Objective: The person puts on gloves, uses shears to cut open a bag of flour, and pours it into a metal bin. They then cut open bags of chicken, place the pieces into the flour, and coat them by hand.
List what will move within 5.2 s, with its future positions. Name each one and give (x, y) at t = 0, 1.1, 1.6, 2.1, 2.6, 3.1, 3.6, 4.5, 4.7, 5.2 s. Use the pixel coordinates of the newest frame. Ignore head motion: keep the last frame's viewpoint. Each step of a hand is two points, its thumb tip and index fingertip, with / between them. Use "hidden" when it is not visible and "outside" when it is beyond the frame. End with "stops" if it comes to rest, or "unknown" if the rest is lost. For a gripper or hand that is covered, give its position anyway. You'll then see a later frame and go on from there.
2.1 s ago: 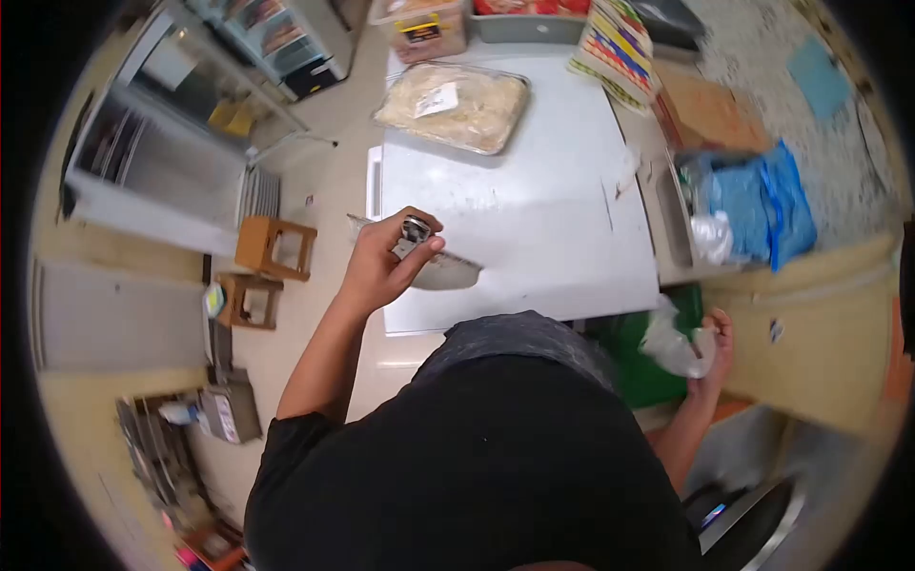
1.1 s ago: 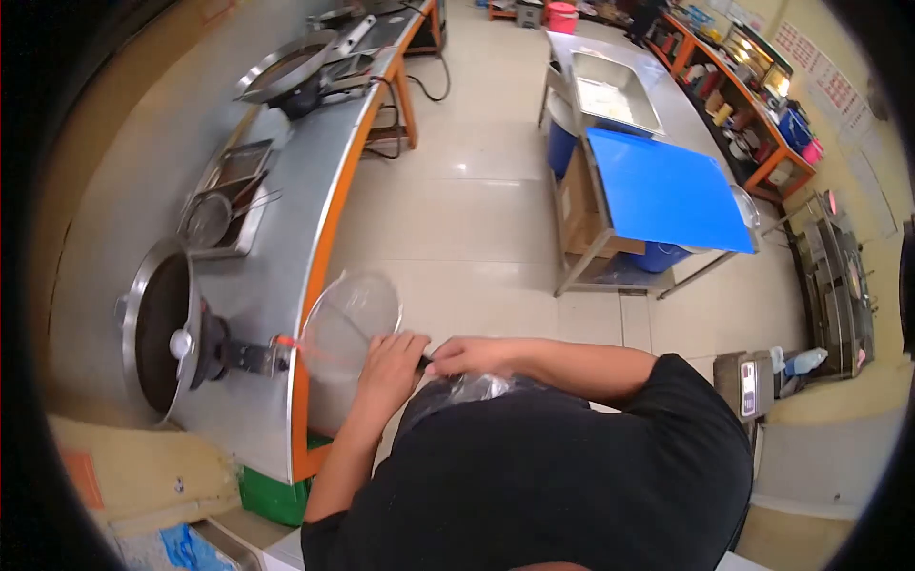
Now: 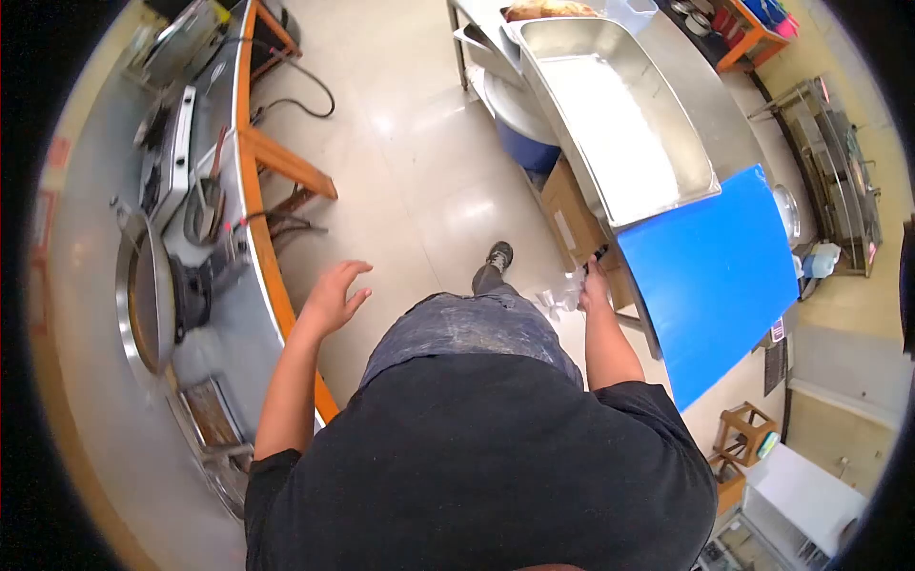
round mesh strainer with black handle: (572, 274) (477, 109) outside outside stops
left hand: (367, 295)/(367, 272) (326, 102)/(329, 103) (301, 132)/(304, 132) (309, 86)/(311, 87) outside outside outside outside outside outside
right hand: (591, 256)/(583, 258) (471, 156)/(466, 163) (429, 8)/(424, 15) (475, 1)/(490, 10) outside outside outside outside outside outside

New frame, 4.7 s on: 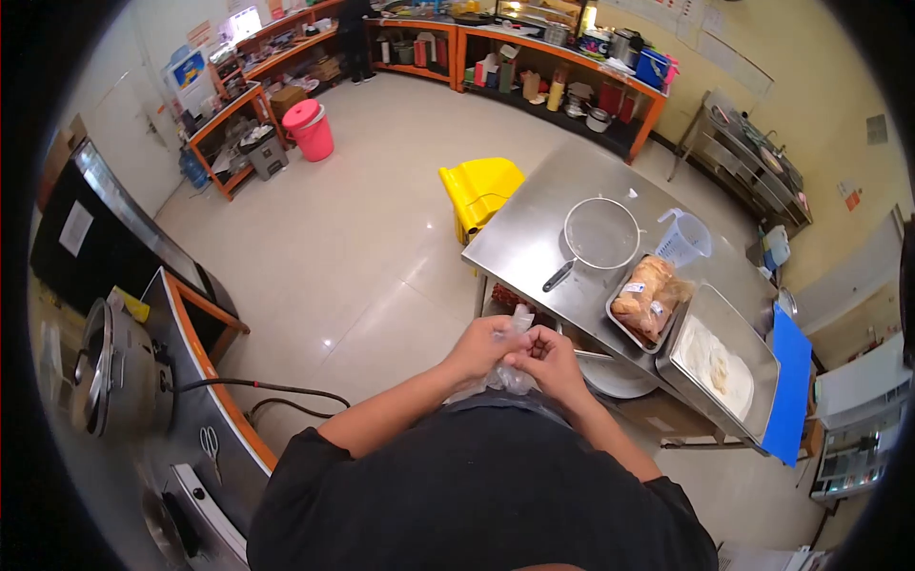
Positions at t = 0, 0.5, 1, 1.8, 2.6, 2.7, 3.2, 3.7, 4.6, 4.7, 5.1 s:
left hand: (527, 338)/(520, 340) (518, 320)/(508, 330) (543, 359)/(534, 354) (569, 376)/(565, 369) (573, 390)/(573, 382) (573, 393)/(572, 385) (580, 397)/(574, 391) (585, 388)/(583, 389) (519, 336)/(522, 302) (533, 339)/(539, 301) (518, 310)/(519, 319)
right hand: (511, 354)/(520, 347) (534, 343)/(534, 327) (565, 318)/(551, 317) (584, 333)/(566, 311) (605, 327)/(573, 305) (602, 321)/(569, 297) (565, 306)/(548, 297) (596, 304)/(578, 285) (565, 330)/(561, 331) (557, 336)/(557, 339) (591, 319)/(574, 312)

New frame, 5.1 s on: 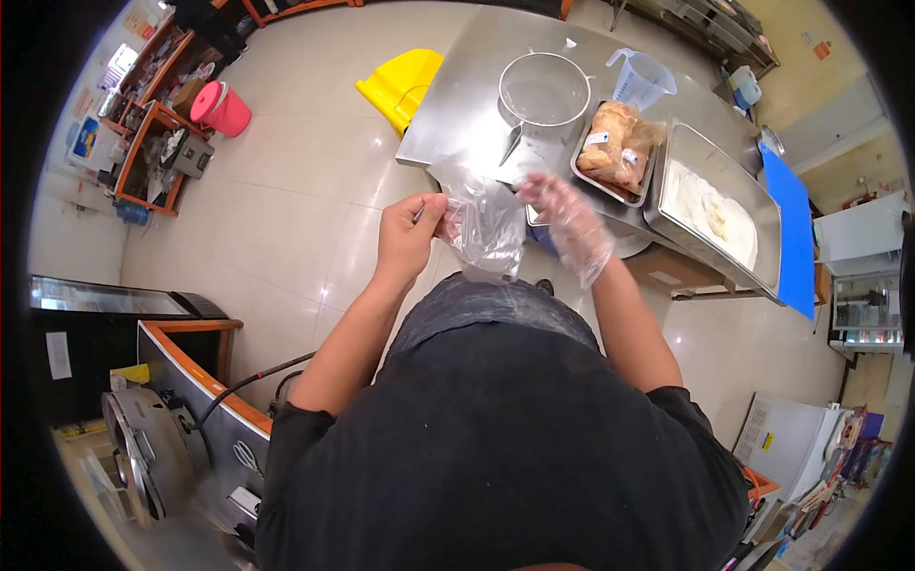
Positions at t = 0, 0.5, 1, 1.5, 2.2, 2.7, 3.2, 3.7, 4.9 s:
left hand: (449, 202)/(456, 210) (451, 228)/(454, 216) (455, 217)/(449, 225) (475, 236)/(456, 236) (454, 213)/(463, 203) (460, 170)/(500, 171) (673, 215)/(675, 210) (769, 241)/(750, 241) (759, 139)/(746, 142)
right hand: (546, 186)/(525, 182) (519, 219)/(518, 220) (535, 205)/(554, 182) (507, 232)/(516, 235) (465, 257)/(468, 254) (479, 259)/(483, 253) (647, 274)/(647, 272) (737, 300)/(739, 298) (735, 191)/(737, 190)

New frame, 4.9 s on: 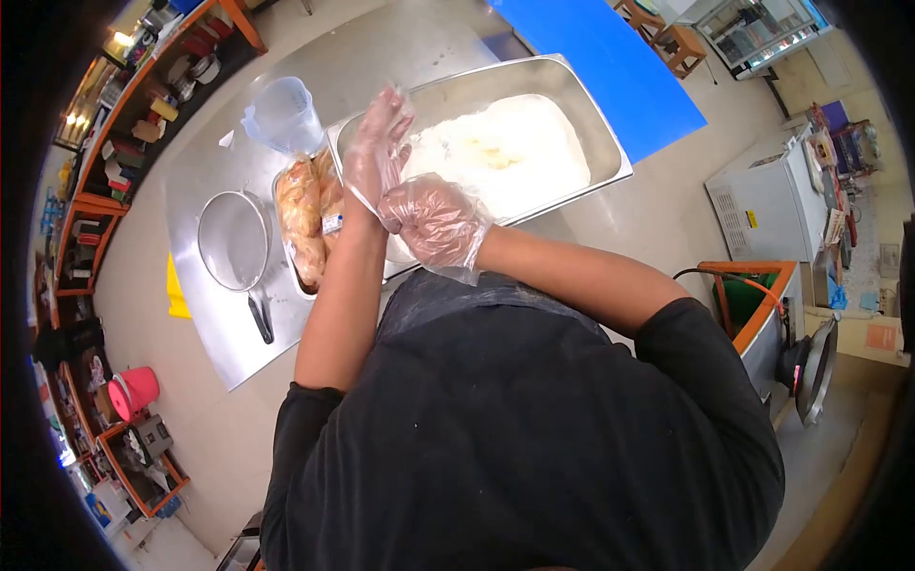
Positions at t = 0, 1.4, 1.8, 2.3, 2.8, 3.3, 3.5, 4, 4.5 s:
left hand: (362, 112)/(387, 96) (517, 218)/(514, 202) (557, 215)/(554, 195) (568, 136)/(560, 114) (478, 197)/(471, 185) (462, 208)/(457, 202) (496, 201)/(493, 190) (523, 214)/(515, 232) (516, 217)/(512, 225)
right hand: (403, 222)/(398, 228) (525, 201)/(523, 191) (558, 195)/(555, 186) (601, 237)/(600, 224) (577, 155)/(572, 133) (544, 146)/(545, 141) (585, 138)/(579, 127) (564, 210)/(562, 210) (535, 204)/(536, 205)

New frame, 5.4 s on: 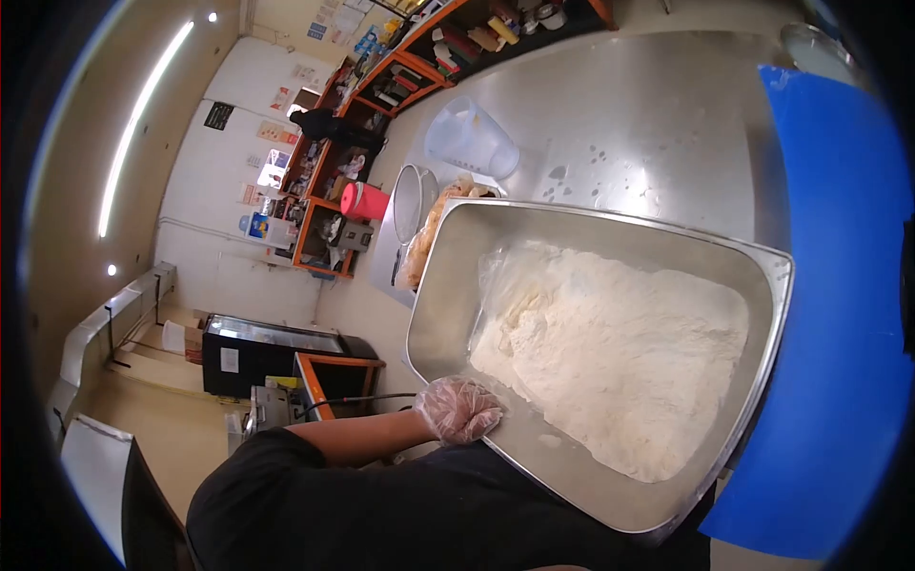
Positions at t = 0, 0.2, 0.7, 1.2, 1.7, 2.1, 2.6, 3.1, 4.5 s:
small clear plastic bag of flour: hidden hidden hidden hidden hidden hidden (523, 553) outside (283, 468)
left hand: (490, 415)/(495, 412) (491, 415)/(498, 410) (493, 413)/(498, 410) (494, 413)/(498, 411) (489, 414)/(488, 411) (487, 419)/(487, 414) (490, 439)/(514, 435) (396, 567)/outside (274, 481)/(277, 482)
right hand: (726, 389)/(725, 391) (725, 389)/(723, 392) (727, 395)/(724, 397) (729, 399)/(725, 402) (735, 410)/(728, 412) (695, 459)/(686, 460) (530, 569)/(520, 569) outside (313, 437)/(314, 439)

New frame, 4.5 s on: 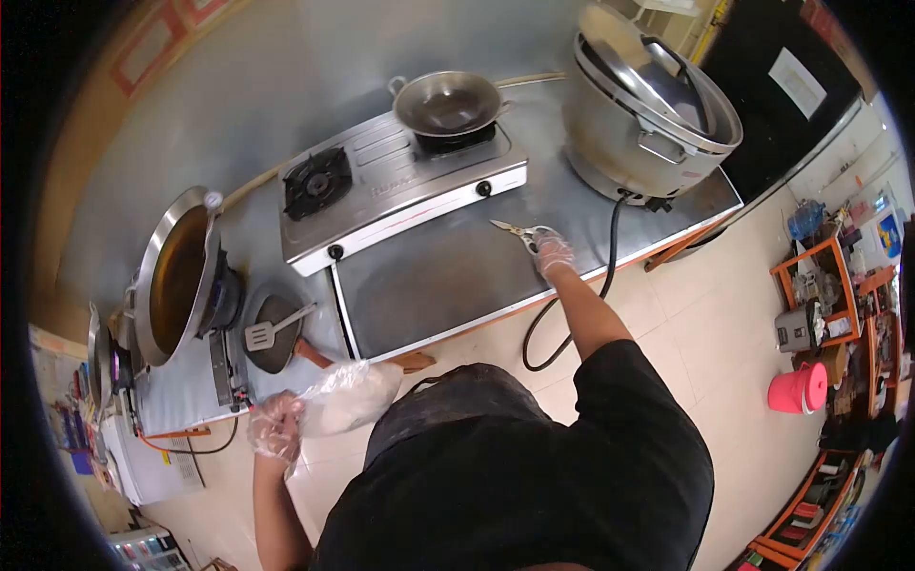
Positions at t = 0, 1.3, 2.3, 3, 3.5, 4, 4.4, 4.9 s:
small clear plastic bag of flour: (350, 395) (416, 303) hidden (403, 272) (382, 256) (395, 259) (411, 263) (408, 268)
metal kitchen shears: (525, 234) (448, 274) (431, 279) (439, 255) (435, 255) (505, 238) (471, 222) (471, 222)
left hand: (295, 403)/(293, 414) (417, 290)/(412, 292) (428, 267)/(425, 265) (378, 229)/(382, 233) (346, 222)/(354, 224) (362, 256)/(355, 246) (406, 291)/(406, 277) (396, 302)/(405, 290)
right hand: (537, 250)/(537, 239) (479, 293)/(474, 257) (455, 274)/(437, 253) (450, 273)/(439, 250) (452, 273)/(439, 247) (530, 265)/(527, 233) (484, 243)/(481, 232) (461, 232)/(457, 250)

